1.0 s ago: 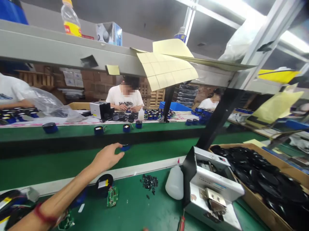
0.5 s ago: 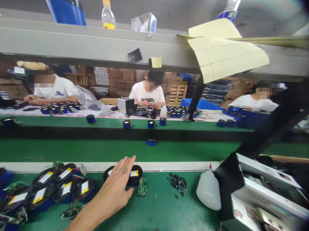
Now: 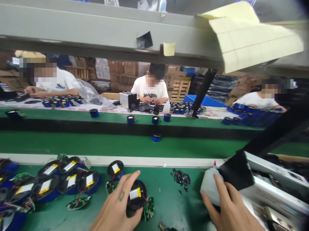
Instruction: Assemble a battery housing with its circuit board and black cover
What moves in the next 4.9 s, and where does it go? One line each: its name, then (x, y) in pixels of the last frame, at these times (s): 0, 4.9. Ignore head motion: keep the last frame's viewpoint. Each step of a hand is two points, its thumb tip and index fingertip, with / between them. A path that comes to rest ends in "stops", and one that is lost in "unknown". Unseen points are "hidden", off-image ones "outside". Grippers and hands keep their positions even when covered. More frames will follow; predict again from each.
round battery housing: (136, 194) (147, 220)
green circuit board with grey back: (149, 209) (143, 197)
left hand: (132, 199)/(138, 172) outside/(144, 195)

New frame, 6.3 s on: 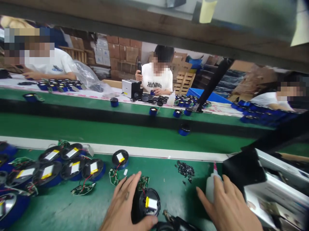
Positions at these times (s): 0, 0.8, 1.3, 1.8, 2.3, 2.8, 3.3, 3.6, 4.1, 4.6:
round battery housing: (149, 203) (149, 204) (150, 204) (146, 204) (148, 206) (146, 210) (147, 209) (147, 209) (147, 207) (150, 204)
white glue bottle with pink nozzle: (213, 188) (217, 198) stops
green circuit board with grey back: (143, 183) (148, 181) (147, 184) (140, 186) (140, 192) (145, 192) (147, 194) (146, 193) (147, 195) (149, 183)
small black plastic button: hidden hidden hidden (185, 171) (174, 189) (158, 193) (156, 193) (158, 192) (157, 193) (157, 183)
left hand: (141, 214)/(139, 174) (146, 173)/(144, 166) (150, 183)/(151, 185) (142, 183)/(140, 187) (143, 194)/(142, 192) (142, 201)/(149, 185) (143, 201)/(151, 185) (142, 203)/(149, 185) (145, 203)/(149, 185) (150, 192)/(150, 176)
right hand: (203, 188)/(208, 184) (186, 172)/(182, 165) (189, 174)/(185, 173) (187, 169)/(182, 171) (172, 189)/(174, 188) (156, 193)/(156, 187) (157, 192)/(155, 193) (158, 192)/(158, 192) (154, 198)/(157, 195) (152, 185)/(153, 178)

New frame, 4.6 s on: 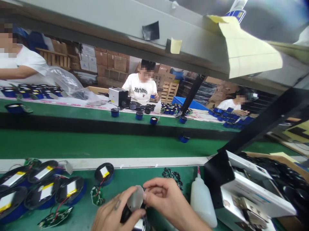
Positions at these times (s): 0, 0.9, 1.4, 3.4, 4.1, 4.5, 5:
round battery housing: (137, 221) (131, 230) stops
green circuit board with grey back: (136, 198) (130, 207) (137, 210) (139, 228) (139, 228) (134, 227) (134, 228)
left hand: (137, 208)/(137, 189) (125, 203)/(129, 205) (126, 230)/(131, 207) outside/(132, 220) outside/(131, 222) outside/(136, 213) outside/(136, 210)
right hand: (139, 199)/(140, 191) (127, 206)/(131, 187) (141, 216)/(133, 203) unknown

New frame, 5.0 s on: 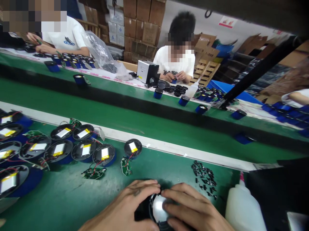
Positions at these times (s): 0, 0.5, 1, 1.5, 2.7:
left hand: outside/(161, 190) (153, 230)/(161, 189) (155, 212)/(160, 188) (154, 201)/(161, 189) (153, 229)/(162, 192)
right hand: (169, 217)/(163, 208) (168, 216)/(165, 216) (168, 214)/(163, 215) (172, 219)/(162, 197) (169, 217)/(162, 202)

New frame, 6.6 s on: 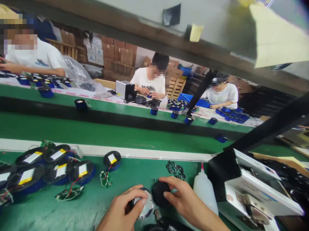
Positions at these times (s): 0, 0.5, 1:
round black cover: (162, 194) (162, 195) (157, 207)
left hand: (146, 201)/(148, 201) (147, 202)/(148, 202) (135, 200)/(148, 198)
right hand: (166, 194)/(159, 180) (164, 210)/(156, 176) (161, 225)/(149, 193)

